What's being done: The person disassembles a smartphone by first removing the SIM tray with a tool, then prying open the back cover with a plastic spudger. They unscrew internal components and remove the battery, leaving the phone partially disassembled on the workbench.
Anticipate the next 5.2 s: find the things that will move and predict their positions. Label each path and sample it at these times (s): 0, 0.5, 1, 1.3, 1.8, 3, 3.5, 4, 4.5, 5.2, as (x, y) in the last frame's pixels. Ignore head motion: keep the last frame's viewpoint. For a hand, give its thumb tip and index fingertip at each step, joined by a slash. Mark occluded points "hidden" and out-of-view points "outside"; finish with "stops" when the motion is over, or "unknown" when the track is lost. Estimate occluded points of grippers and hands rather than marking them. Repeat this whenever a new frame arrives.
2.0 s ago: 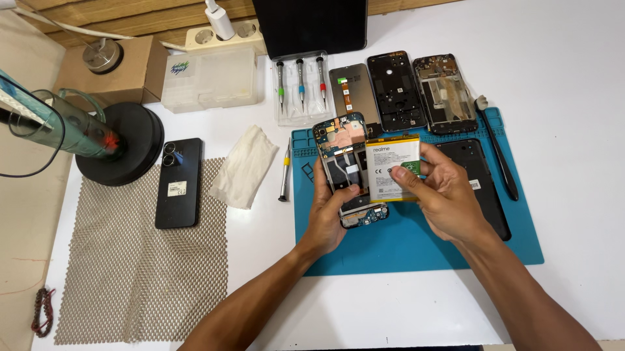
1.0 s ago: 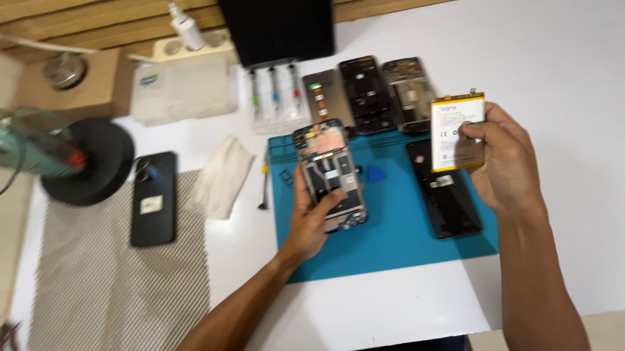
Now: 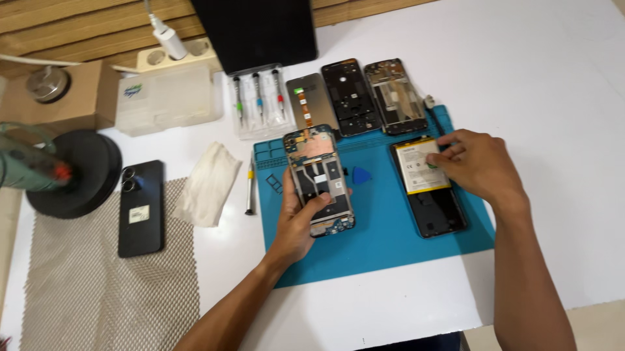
opened smartphone chassis: (319, 180) (319, 179) (314, 178) (327, 184) (338, 191) (343, 195) stops
white and yellow phone battery: (423, 166) (388, 164) stops
blue plastic pry pick: (361, 175) (361, 175) (364, 168) (356, 161) (351, 164) stops
phone motherboard with copper shield: (311, 144) (311, 143) (305, 143) (322, 149) (339, 154) (345, 158) stops
left hand: (328, 196)/(308, 156) (323, 195)/(310, 155) (308, 190)/(303, 154) (323, 198)/(313, 154) (335, 204)/(325, 156) (342, 202)/(334, 158) stops
right hand: (429, 161)/(442, 144) (404, 154)/(408, 141) (361, 177)/(359, 164) (363, 167)/(362, 150) (358, 166)/(357, 156) (354, 170)/(355, 162) (356, 172)/(358, 164) (354, 172)/(357, 166) (356, 172)/(359, 163) (359, 169)/(361, 164)

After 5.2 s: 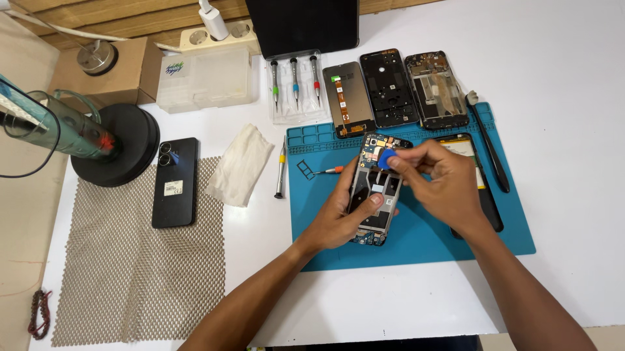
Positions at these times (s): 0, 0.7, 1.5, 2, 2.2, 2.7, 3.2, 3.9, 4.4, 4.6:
opened smartphone chassis: (377, 189) (352, 170) (354, 171) (354, 170) (356, 166) (355, 168) (351, 169) (342, 160) stops
blue plastic pry pick: (387, 159) (405, 153) stops
phone motherboard with copper shield: (383, 150) (348, 132) (350, 133) (351, 133) (351, 127) (350, 127) (346, 128) (325, 124) stops
left hand: (379, 196)/(371, 149) (331, 166)/(345, 142) (335, 167)/(347, 143) (332, 167)/(349, 143) (326, 168)/(345, 139) (340, 172)/(345, 138) (329, 168)/(352, 142) (338, 175)/(319, 136) (357, 184)/(324, 134) (358, 183)/(322, 134)
right hand: (395, 163)/(398, 158) (412, 154)/(413, 145) (455, 152)/(457, 148) (449, 140)/(447, 122) (380, 179)/(391, 140) (361, 197)/(370, 153) (384, 182)/(392, 176) (353, 221)/(357, 185) (365, 211)/(360, 183) (361, 213)/(359, 182)

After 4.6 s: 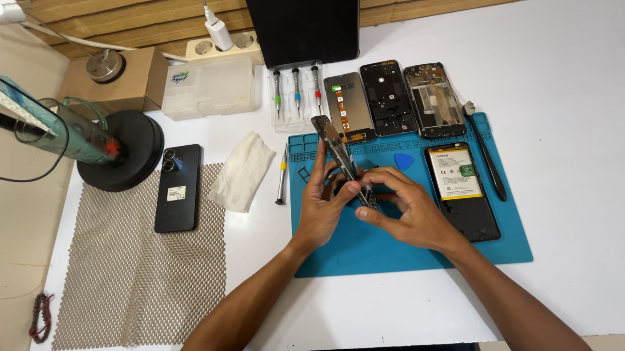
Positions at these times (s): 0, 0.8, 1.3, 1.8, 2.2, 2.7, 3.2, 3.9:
opened smartphone chassis: (344, 164) (347, 160) (360, 151) (368, 160) (332, 182) (316, 175) (318, 178) (322, 183)
phone motherboard with copper shield: (327, 133) hidden hidden hidden (355, 161) (355, 161) (360, 165) (367, 163)
left hand: (357, 187)/(322, 139) (366, 194)/(326, 138) (349, 178)/(327, 138) (351, 184)/(336, 144) (308, 165)/(351, 160) (289, 154)/(337, 151) (292, 158)/(339, 155) (299, 160)/(344, 161)
right hand: (359, 216)/(358, 186) (369, 207)/(363, 187) (393, 180)/(382, 177) (392, 179)/(386, 183) (344, 227)/(341, 200) (358, 183)/(362, 139) (350, 186)/(360, 143) (360, 190)/(369, 142)

